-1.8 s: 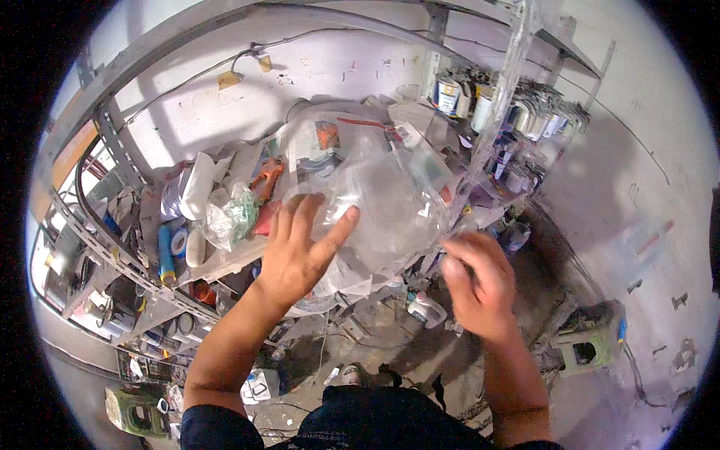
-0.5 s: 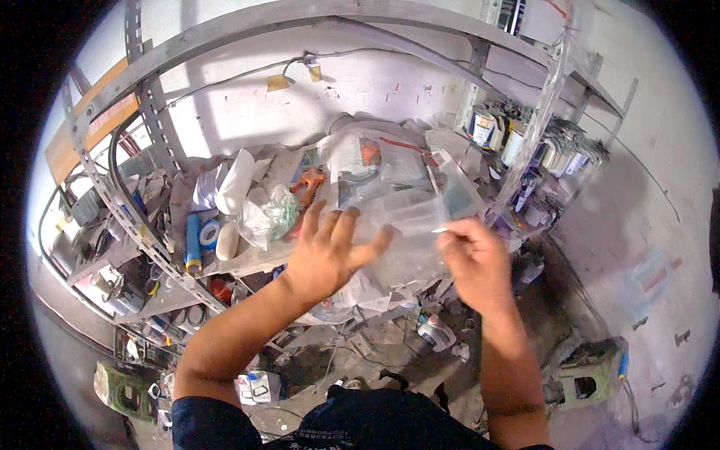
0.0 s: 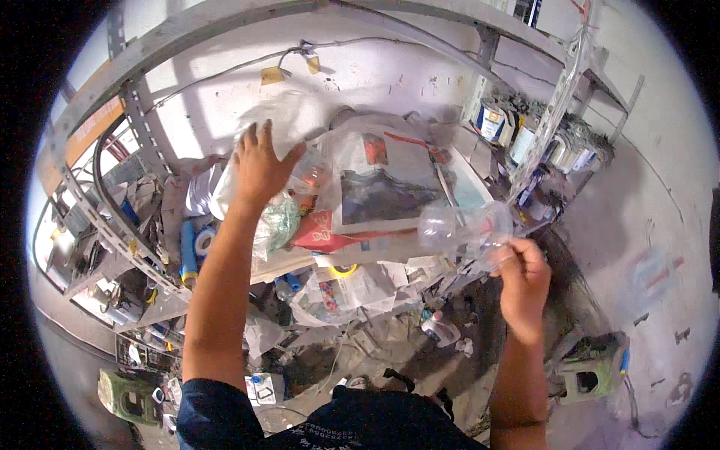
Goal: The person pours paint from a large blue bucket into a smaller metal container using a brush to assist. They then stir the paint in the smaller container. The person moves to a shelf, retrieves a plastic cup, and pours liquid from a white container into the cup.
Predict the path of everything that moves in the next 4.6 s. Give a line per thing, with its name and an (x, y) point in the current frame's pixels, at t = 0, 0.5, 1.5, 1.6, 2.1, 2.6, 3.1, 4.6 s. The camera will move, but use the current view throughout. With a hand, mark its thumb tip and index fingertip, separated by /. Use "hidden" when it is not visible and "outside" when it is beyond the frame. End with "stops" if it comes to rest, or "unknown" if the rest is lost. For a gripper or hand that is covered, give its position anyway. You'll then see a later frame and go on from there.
clear plastic bag: (281, 141) (258, 149) (258, 149) (258, 149) (258, 149) hidden hidden hidden
clear plastic cup: (452, 232) (405, 347) outside outside outside outside outside (231, 418)
clear plastic cup: (478, 233) (414, 338) outside outside outside outside (236, 437) (243, 412)
left hand: (301, 158)/(277, 124) (406, 370)/(398, 318) outside outside outside outside outside (246, 445)/(241, 441)
right hand: (497, 249)/(498, 248) (414, 357)/(414, 352) outside outside outside outside (261, 438)/(264, 437) (261, 410)/(270, 402)

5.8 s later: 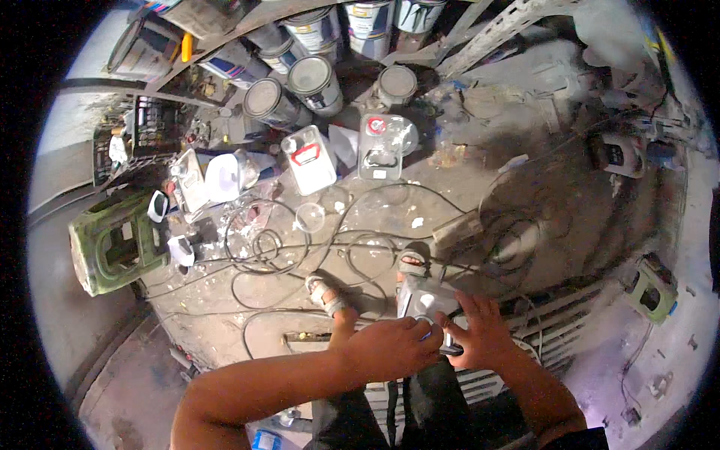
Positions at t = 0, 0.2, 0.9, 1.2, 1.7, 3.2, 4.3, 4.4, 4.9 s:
large metal can with black handle: (429, 307) (420, 313) (394, 316) (410, 307) (406, 306) (407, 277) stops
blue cap: (425, 327) (410, 333) (269, 279) hidden hidden hidden hidden hidden hidden
left hand: (421, 359)/(441, 336) (400, 366)/(415, 349) (260, 270)/(263, 279) (194, 212)/(191, 217) (190, 195)/(173, 185) (324, 366)/(309, 351) (327, 367)/(310, 348) (331, 362)/(309, 341) (337, 356)/(307, 340)
right hand: (454, 355)/(440, 314) (440, 361)/(426, 327) (403, 354)/(406, 318) (414, 346)/(422, 307) (417, 337)/(423, 295) (390, 257)/(406, 236) (391, 250)/(407, 228) stops

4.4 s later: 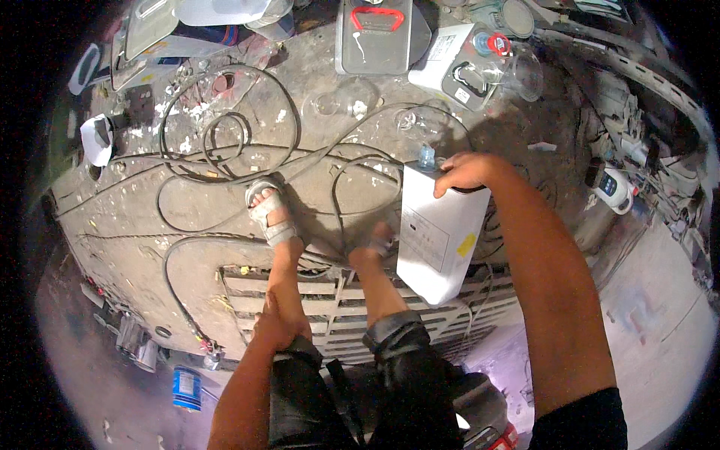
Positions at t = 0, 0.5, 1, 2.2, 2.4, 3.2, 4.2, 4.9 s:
large metal can with black handle: (440, 232) (439, 232) (438, 233) (435, 231) (435, 232) (429, 231) (359, 213) (357, 221)
left hand: (301, 324)/(265, 291) (304, 314)/(261, 288) stops
right hand: (441, 197)/(448, 170) (439, 194)/(447, 168) (436, 196)/(445, 169) (436, 198)/(445, 168) (436, 199)/(447, 167) (446, 225)/(457, 184) (344, 183)/(370, 139) (334, 184)/(363, 146)

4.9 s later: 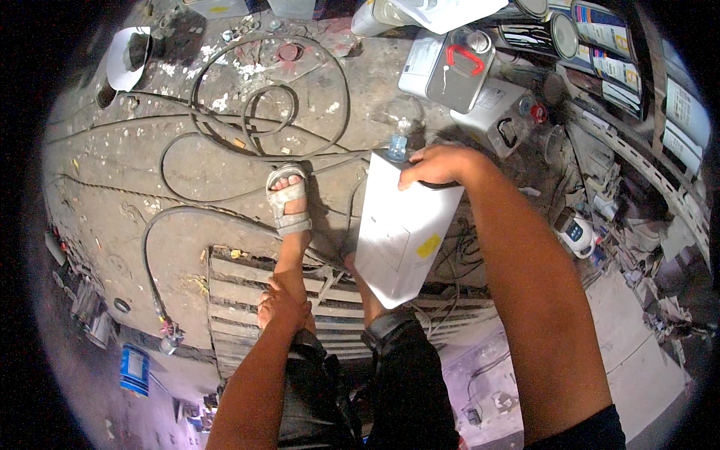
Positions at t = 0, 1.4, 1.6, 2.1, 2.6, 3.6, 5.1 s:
large metal can with black handle: (405, 228) (407, 229) (407, 229) (406, 230) (408, 232) (394, 216) (542, 175)

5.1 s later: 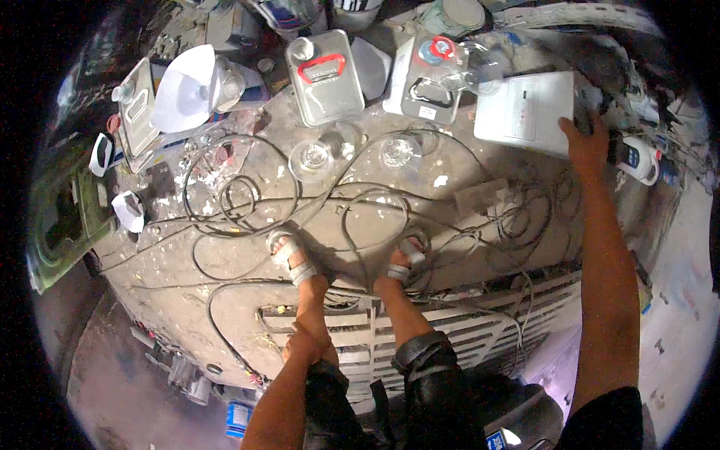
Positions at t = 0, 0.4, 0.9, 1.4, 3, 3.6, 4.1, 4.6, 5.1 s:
small metal can with red handle: (325, 78) (325, 78) (325, 78) (340, 69) (410, 259) (426, 226) (433, 229) stops
small silver cap: (300, 49) (300, 49) (300, 49) (334, 26) (377, 279) (354, 337) hidden hidden hidden
left hand: (327, 341)/(290, 324) (328, 341)/(292, 324) (333, 341)/(295, 324) (327, 341)/(294, 323) (371, 266)/(372, 267) (347, 327)/(349, 327) (356, 330)/(359, 329) stops
right hand: (562, 121)/(591, 111) (563, 125)/(593, 118) (317, 124)/(365, 71) (325, 78)/(368, 41) (409, 295)/(414, 251) (424, 245)/(437, 200) (420, 230)/(433, 190) (422, 224)/(437, 189) (419, 223)/(434, 188)

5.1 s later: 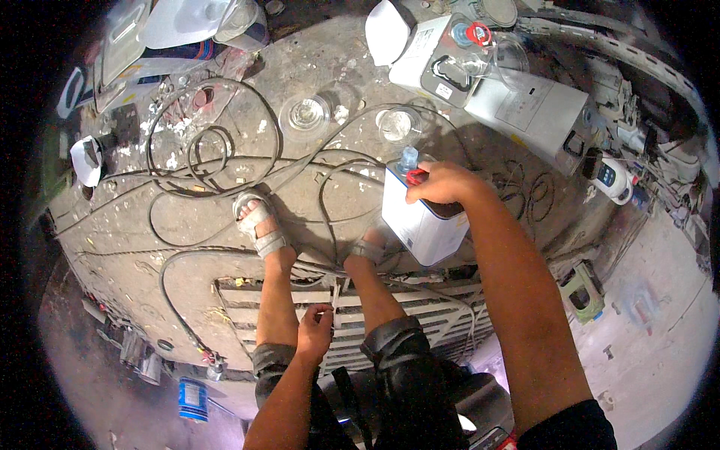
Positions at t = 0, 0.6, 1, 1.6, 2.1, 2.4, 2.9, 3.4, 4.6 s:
small metal can with red handle: (424, 211) (423, 215) (422, 216) (421, 217) (416, 213) (409, 206) (376, 212) (337, 201) (349, 202)
right hand: (411, 202)/(425, 168) (412, 203)/(425, 169) (409, 203)/(423, 174) (407, 206)/(424, 172) (407, 205)/(424, 171) (407, 212)/(432, 173) (373, 229)/(398, 174) (315, 199)/(342, 152) (319, 193)/(351, 158)

